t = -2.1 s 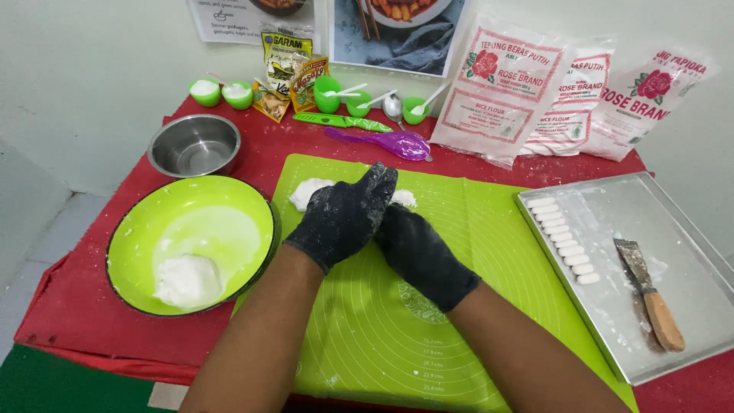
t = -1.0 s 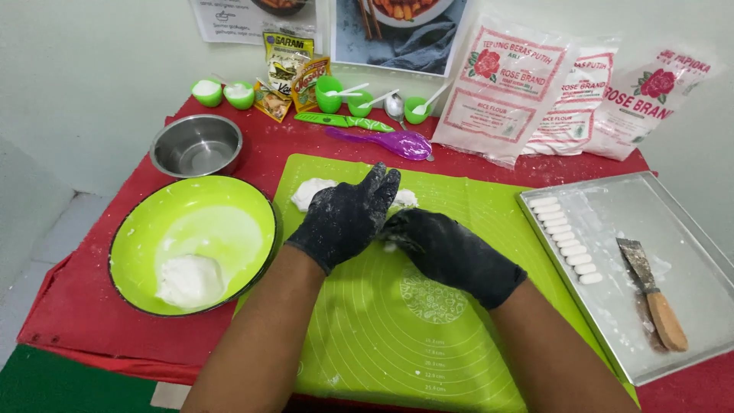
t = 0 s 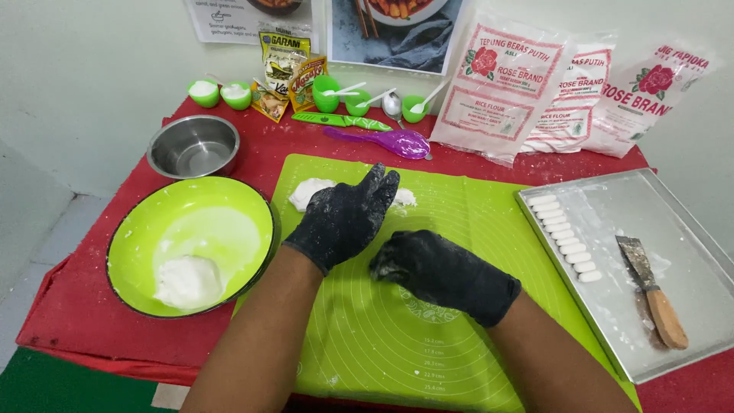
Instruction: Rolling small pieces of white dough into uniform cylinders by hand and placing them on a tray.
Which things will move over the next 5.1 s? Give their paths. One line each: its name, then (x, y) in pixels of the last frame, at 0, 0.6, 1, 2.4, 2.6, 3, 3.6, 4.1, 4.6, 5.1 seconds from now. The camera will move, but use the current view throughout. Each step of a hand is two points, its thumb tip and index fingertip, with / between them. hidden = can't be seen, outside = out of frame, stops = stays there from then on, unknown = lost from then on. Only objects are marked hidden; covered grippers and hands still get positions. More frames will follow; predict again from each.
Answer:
small white dough piece: (384, 255) (377, 261) (372, 266) hidden hidden hidden (425, 244) (414, 263) (400, 287) hidden
left hand: (381, 210)/(388, 178) (386, 217)/(392, 180) (380, 211)/(393, 181) (388, 213)/(400, 184) (388, 213)/(400, 183) (390, 214)/(400, 184) (398, 211)/(404, 183) (401, 210)/(406, 184) (405, 206)/(408, 184) (408, 212)/(410, 186)
right hand: (378, 278)/(379, 275) (362, 281)/(360, 268) (377, 271)/(368, 250) (411, 232)/(415, 223) (405, 237)/(410, 231) (405, 253)/(400, 241) (422, 251)/(429, 241) (377, 281)/(382, 276) (393, 314)/(393, 291) (393, 263)/(389, 252)

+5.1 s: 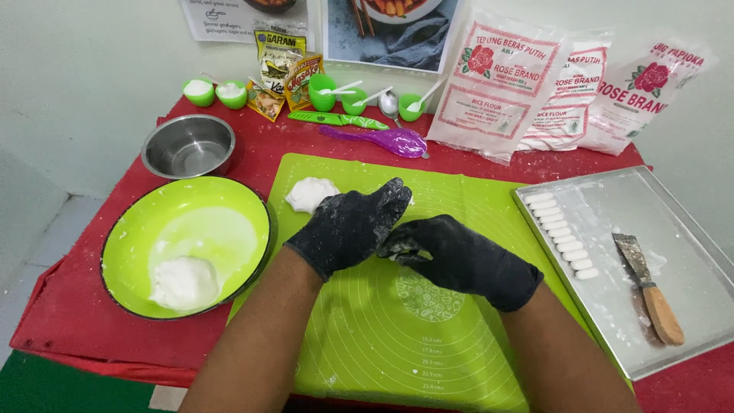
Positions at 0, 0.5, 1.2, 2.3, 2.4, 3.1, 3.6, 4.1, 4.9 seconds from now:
small white dough piece: hidden hidden (435, 200) hidden hidden (401, 231) hidden hidden hidden
left hand: (405, 211)/(406, 186) (407, 209)/(408, 185) (408, 211)/(410, 190) (409, 207)/(411, 189) (408, 207)/(410, 189) (407, 208)/(411, 193) (407, 210)/(411, 197) (413, 218)/(417, 206) (410, 220)/(414, 210)
right hand: (390, 264)/(386, 252) (394, 245)/(398, 231) (434, 209)/(431, 196) (394, 225)/(395, 219) (393, 220)/(394, 213) (399, 235)/(395, 226) (433, 209)/(430, 200) (434, 213)/(436, 209) (429, 223)/(431, 220)

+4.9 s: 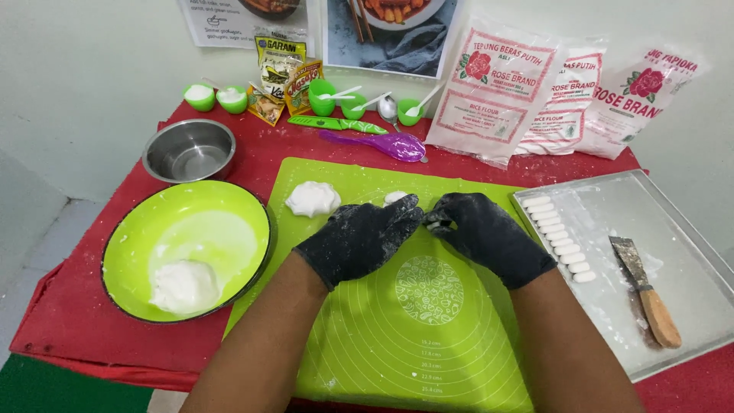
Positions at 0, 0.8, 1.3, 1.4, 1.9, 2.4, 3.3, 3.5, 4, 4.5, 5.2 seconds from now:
small white dough piece: hidden (446, 213) hidden hidden hidden hidden (419, 254) (410, 255) hidden hidden hidden
left hand: (409, 222)/(413, 212) (411, 224)/(411, 213) (413, 221)/(410, 212) (414, 219)/(411, 213) (413, 215)/(415, 207) (413, 197)/(413, 185) (415, 207)/(412, 206) (414, 220)/(410, 212) (386, 228)/(413, 206) stops
right hand: (429, 226)/(430, 222) (446, 211)/(442, 210) (440, 215)/(440, 214) (439, 223)/(437, 218) (421, 224)/(423, 207) (418, 219)/(423, 213) (409, 263)/(410, 251) (405, 261)/(402, 250) (406, 309)/(396, 256) (449, 354)/(440, 300) (427, 340)/(415, 286)

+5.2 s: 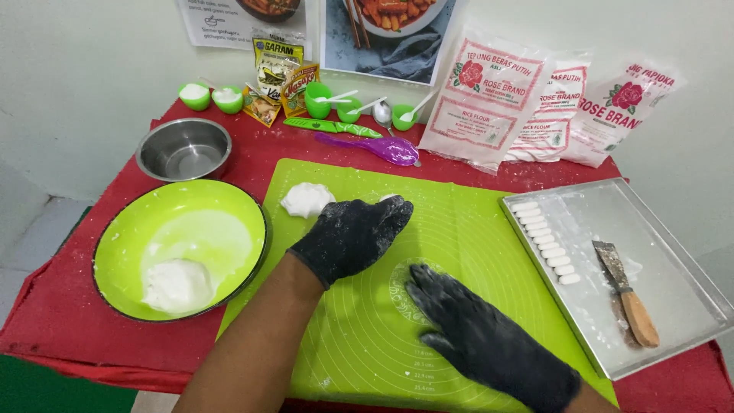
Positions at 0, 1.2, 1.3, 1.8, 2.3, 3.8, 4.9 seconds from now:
right hand: (420, 340)/(409, 287) (432, 354)/(420, 301) (448, 363)/(435, 308) (397, 324)/(387, 263) (434, 353)/(417, 298) (409, 291)/(418, 240) (436, 307)/(429, 276)

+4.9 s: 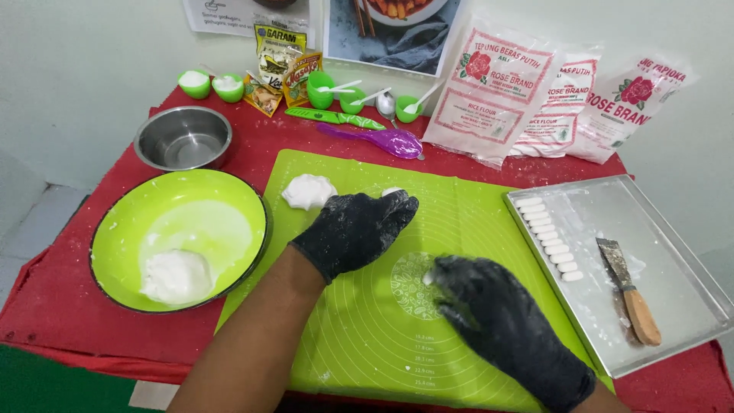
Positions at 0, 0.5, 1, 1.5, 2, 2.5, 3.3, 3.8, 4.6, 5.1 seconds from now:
left hand: (385, 220)/(412, 203) (386, 220)/(410, 203) (386, 221)/(413, 204) (389, 222)/(412, 205) (409, 218)/(402, 208) (389, 220)/(412, 202) stops
right hand: (438, 303)/(432, 272) (425, 280)/(422, 253) (409, 313)/(405, 261) (443, 349)/(432, 297) (401, 294)/(397, 238) (454, 361)/(443, 304) (412, 329)/(399, 266) (440, 357)/(428, 295) (450, 356)/(431, 301) (424, 347)/(412, 281)

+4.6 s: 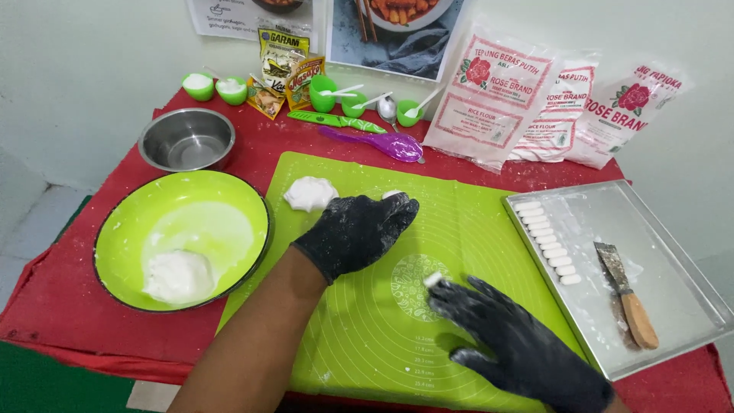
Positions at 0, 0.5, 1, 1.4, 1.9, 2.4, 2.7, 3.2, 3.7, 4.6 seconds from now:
small white dough piece: (432, 279) (433, 281) (434, 283) (435, 284) (434, 286) (432, 287) (431, 288) (460, 276) (487, 265) (577, 290)
left hand: (391, 224)/(414, 206) (387, 225)/(414, 206) (390, 230)/(416, 208) (391, 223)/(413, 206) (388, 225)/(414, 207) (385, 226)/(416, 208) (390, 225)/(413, 209) (388, 224)/(412, 207) (413, 221)/(407, 207) (383, 226)/(404, 204)
right hand: (451, 357)/(433, 303) (425, 348)/(414, 283) (406, 307)/(400, 245) (459, 369)/(443, 309) (420, 338)/(407, 274) (412, 313)/(399, 257) (456, 352)/(441, 313) (442, 310)/(419, 291) (491, 260)/(482, 244) (588, 295)/(588, 281)

